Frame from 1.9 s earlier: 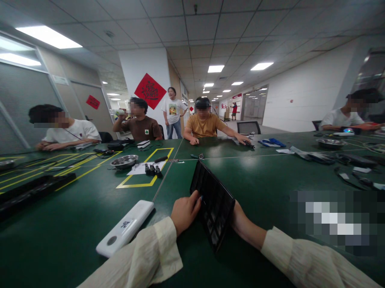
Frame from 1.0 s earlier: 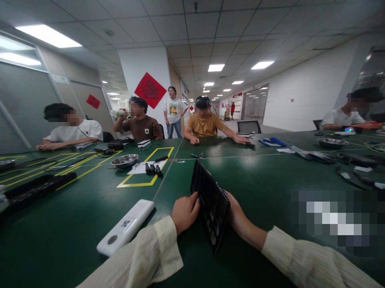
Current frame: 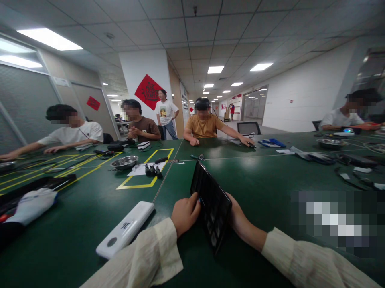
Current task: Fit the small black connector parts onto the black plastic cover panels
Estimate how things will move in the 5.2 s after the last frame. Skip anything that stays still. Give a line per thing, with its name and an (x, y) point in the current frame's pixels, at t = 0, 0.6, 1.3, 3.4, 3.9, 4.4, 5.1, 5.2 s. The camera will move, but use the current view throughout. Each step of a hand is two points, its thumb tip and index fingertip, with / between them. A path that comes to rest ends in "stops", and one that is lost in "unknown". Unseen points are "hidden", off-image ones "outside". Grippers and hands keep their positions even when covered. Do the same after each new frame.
black plastic cover panel: (212, 205) (212, 205) (211, 204) (201, 204) (200, 205) (200, 209) (202, 208) (203, 208)
small black connector part: hidden hidden hidden (215, 183) (209, 184) (202, 183) stops
left hand: (199, 201)/(199, 200) (199, 201)/(198, 205) (200, 199)/(197, 214) unknown
right hand: (222, 196)/(217, 192) (222, 196)/(217, 192) (217, 198)/(213, 195) (211, 187)/(213, 174) (205, 189)/(206, 175) (192, 208)/(197, 183) (186, 241)/(178, 214) (186, 236)/(178, 213)

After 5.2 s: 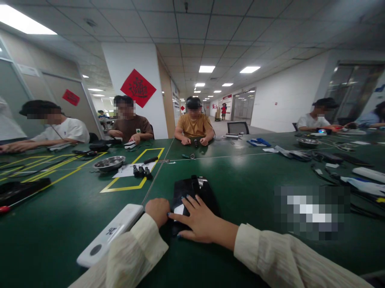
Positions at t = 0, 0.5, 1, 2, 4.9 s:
black plastic cover panel: (195, 208) (199, 199) (203, 195) (228, 184) (280, 168)
small black connector part: (195, 183) (202, 179) (206, 178) (231, 171) (290, 158)
right hand: (177, 237)/(169, 215) (185, 224)/(177, 211) (187, 222)/(181, 210) (214, 204)/(211, 193) (290, 159)/(293, 158)

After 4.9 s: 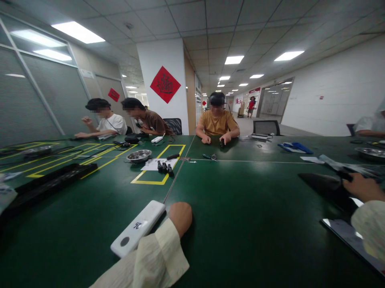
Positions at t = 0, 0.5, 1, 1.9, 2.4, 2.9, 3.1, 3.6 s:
black plastic cover panel: (333, 190) (333, 190) (333, 190) (333, 190) (342, 192) (337, 184) (302, 172) (240, 192)
small black connector part: (345, 174) (327, 159) (219, 203) (205, 223) stops
right hand: (346, 177)/(351, 176) (328, 162)/(331, 156) (236, 216)/(222, 206) (315, 177)/(322, 171) (315, 187)/(331, 184) (308, 182)/(319, 175) (282, 177)/(295, 165) (228, 205)/(239, 184)

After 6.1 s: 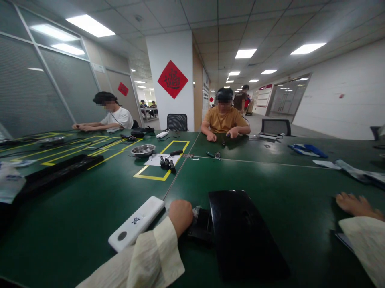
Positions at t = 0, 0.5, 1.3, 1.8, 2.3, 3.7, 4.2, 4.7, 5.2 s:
small black connector part: (202, 225) (202, 225) (202, 225) (198, 226) (226, 219) (248, 214) (250, 224) stops
left hand: (191, 208)/(187, 215) (192, 206)/(188, 211) (193, 192)/(192, 198) (196, 195)/(193, 199) (196, 196)/(193, 201) (198, 200)/(194, 202) stops

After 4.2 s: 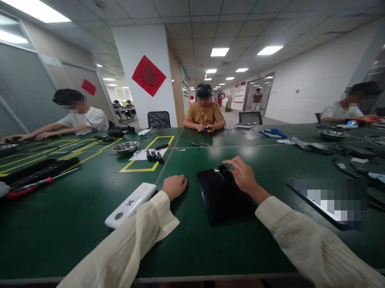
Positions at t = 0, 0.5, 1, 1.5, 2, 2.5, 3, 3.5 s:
black plastic cover panel: (225, 195) (225, 195) (225, 195) (225, 195) (225, 195) (225, 195) (225, 186) (214, 178)
left hand: (186, 180)/(183, 184) (187, 181)/(183, 185) (186, 181)/(183, 185) (204, 182)/(209, 185) (207, 190)/(212, 199) (197, 176)/(196, 192) (190, 173)/(193, 180) (201, 176)/(203, 177)
right hand: (231, 166)/(223, 163) (236, 175)/(231, 169) (233, 172)/(232, 173) (228, 176)/(223, 173) (212, 191)/(204, 185) (223, 171)/(222, 157) (236, 163)/(231, 158) (229, 169)/(225, 165)

